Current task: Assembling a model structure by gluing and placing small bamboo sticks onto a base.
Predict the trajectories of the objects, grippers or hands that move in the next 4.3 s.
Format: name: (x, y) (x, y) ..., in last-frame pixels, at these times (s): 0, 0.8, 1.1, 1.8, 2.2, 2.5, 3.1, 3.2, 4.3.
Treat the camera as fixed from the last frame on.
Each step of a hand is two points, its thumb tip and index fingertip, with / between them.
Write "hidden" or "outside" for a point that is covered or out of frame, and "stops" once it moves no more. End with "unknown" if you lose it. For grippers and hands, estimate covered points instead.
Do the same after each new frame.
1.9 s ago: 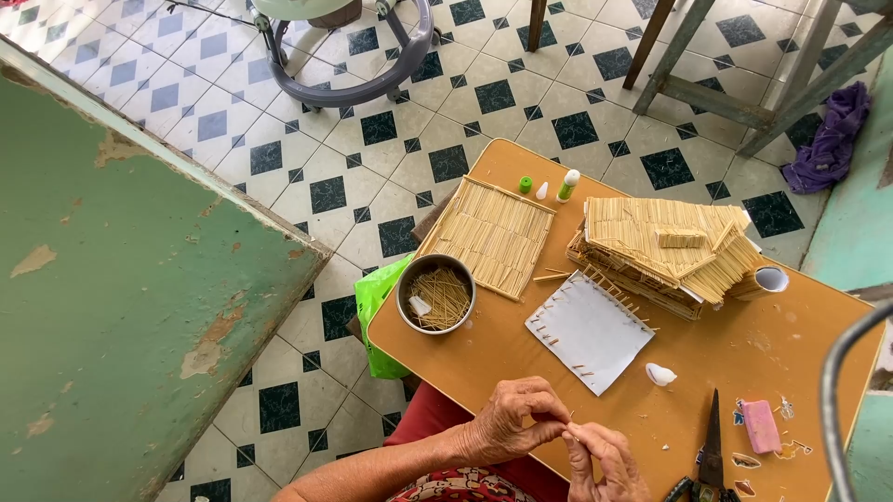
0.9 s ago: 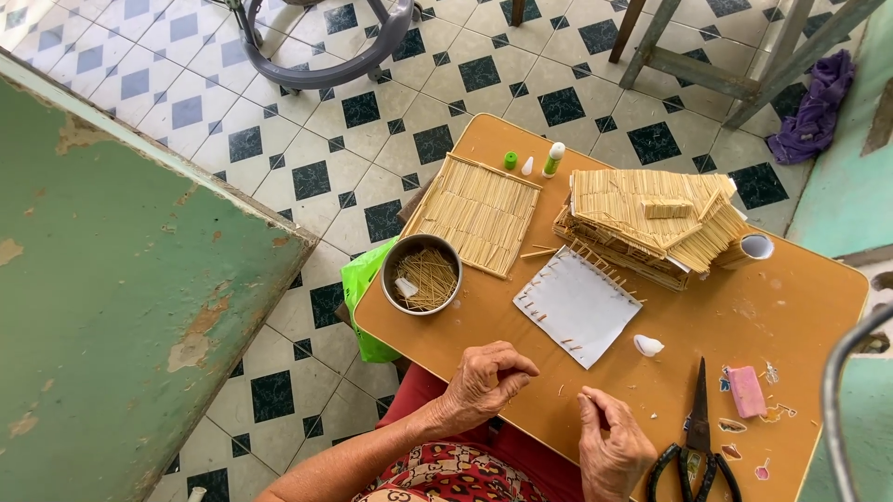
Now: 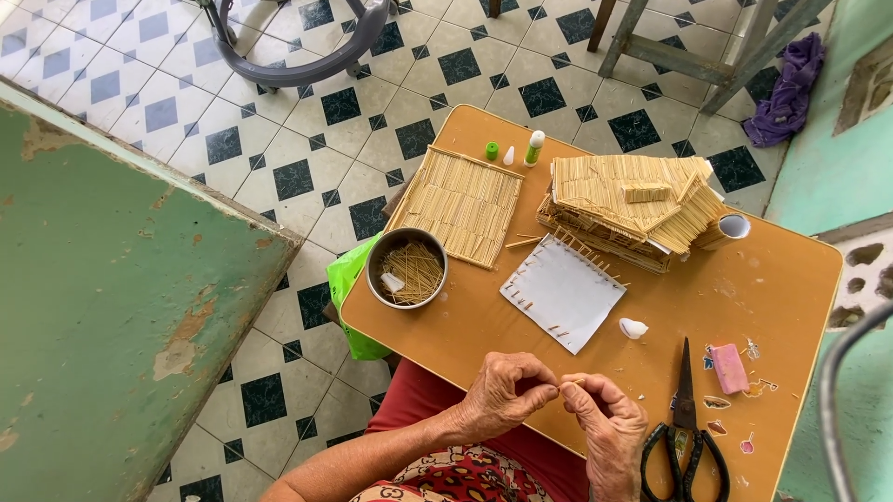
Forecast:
short bamboo stick piece: (560, 386) (559, 398) (565, 397) (563, 395) (586, 388) (585, 387) (584, 377) (585, 369) (577, 343)
left hand: (560, 388)/(558, 389) (553, 396)/(551, 399) (562, 396)/(558, 399) (570, 396)/(561, 398) (552, 380)/(556, 376) (546, 380)/(549, 381) (544, 376)/(551, 376) (537, 375)/(550, 374) (555, 381)/(559, 347)
right hand: (566, 386)/(567, 378) (570, 399)/(569, 392) (573, 396)/(571, 393) (568, 395)/(571, 394) (588, 390)/(592, 386) (585, 388)/(591, 385) (590, 377)/(595, 375) (590, 369)/(598, 366) (584, 342)/(588, 342)

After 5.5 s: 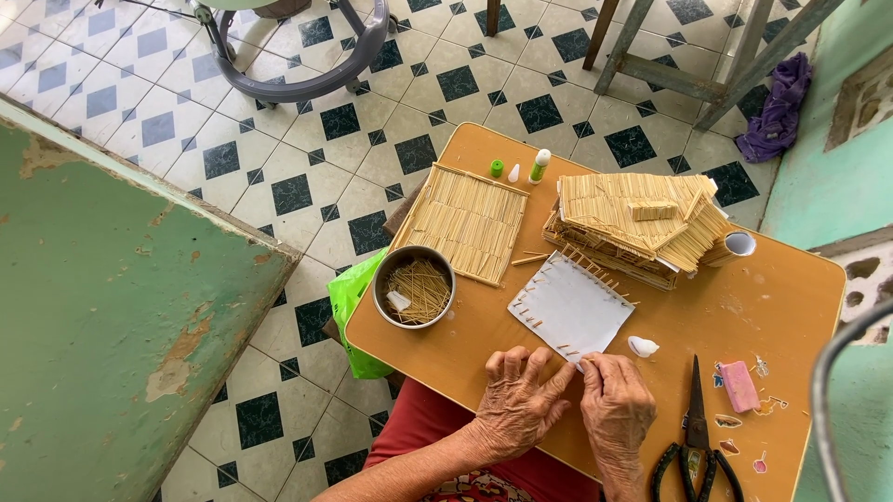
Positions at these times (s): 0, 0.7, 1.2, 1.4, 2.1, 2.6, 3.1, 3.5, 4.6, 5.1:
small white glue bottle: (642, 346) (642, 346) (642, 346) (642, 346) (642, 346) (642, 346) (642, 346) (642, 346) (648, 347) (617, 389)
left hand: (564, 401)/(573, 362) (565, 399)/(572, 362) (558, 395)/(569, 372) (559, 382)/(574, 366) (569, 376)/(587, 360) (568, 363)/(584, 366) (579, 358)/(580, 367) (578, 357)/(582, 369) (565, 361)/(581, 371) (564, 361)/(579, 369)
right hand: (583, 358)/(589, 358) (582, 358)/(586, 357) (581, 359)/(586, 357) (580, 360)/(585, 357) (585, 361)/(588, 358) (589, 364)/(588, 361) (590, 363)/(588, 363) (592, 363)/(587, 363) (641, 347)/(659, 348) (612, 399)/(625, 384)

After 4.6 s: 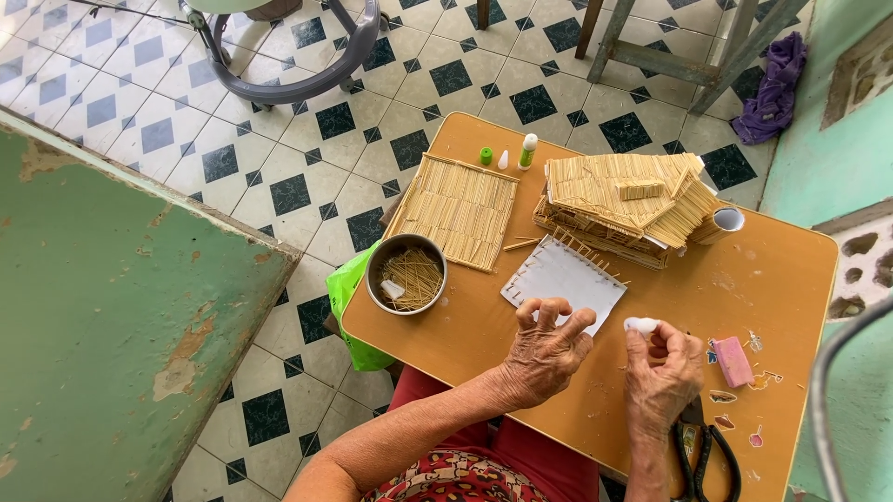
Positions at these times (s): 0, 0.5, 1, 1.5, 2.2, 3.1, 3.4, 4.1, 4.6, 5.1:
small white glue bottle: (640, 326) (611, 368) (600, 373) (598, 368) (595, 370) (592, 371) (593, 372) (587, 374) stops
right hand: (634, 326)/(652, 327) (607, 379)/(620, 364) (596, 383)/(606, 369) (597, 378)/(606, 361) (592, 378)/(607, 372) (588, 378)/(603, 381) (589, 378)/(603, 378) (582, 379)/(597, 376) stops

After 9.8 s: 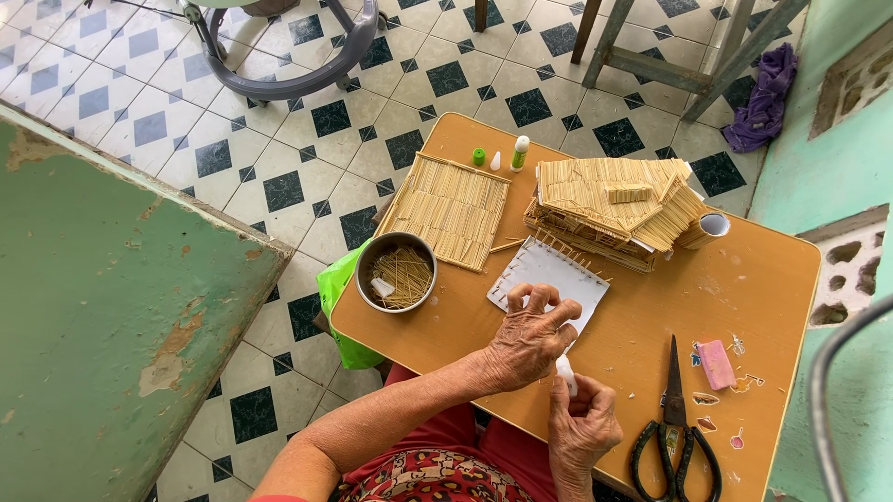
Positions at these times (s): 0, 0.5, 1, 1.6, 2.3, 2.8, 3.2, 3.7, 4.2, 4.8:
right hand: (559, 377)/(577, 383) (560, 378)/(576, 383) (566, 376)/(594, 368) (579, 381)/(590, 383) (577, 378)/(589, 380) (578, 379)/(588, 381) (578, 378)/(589, 381) (579, 378)/(589, 382) (577, 377)/(588, 382) (568, 380)/(579, 397)

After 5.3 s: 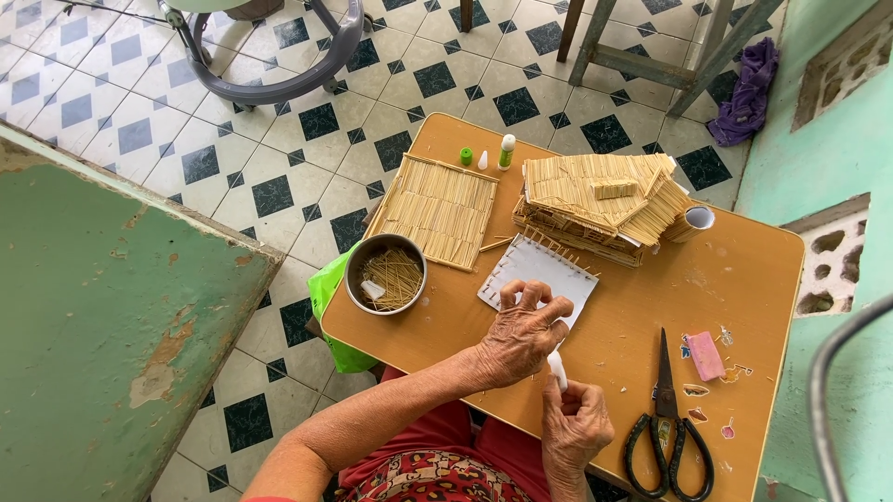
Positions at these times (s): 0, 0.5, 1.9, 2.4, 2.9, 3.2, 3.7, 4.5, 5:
small white glue bottle: (555, 367) (558, 368) (568, 368) (570, 362) (575, 362) stops
right hand: (553, 375)/(565, 391) (553, 376)/(565, 394) (568, 377)/(580, 386) (575, 371)/(586, 370) (580, 372)/(590, 372) (584, 373)/(589, 367) (588, 366)/(591, 358) stops

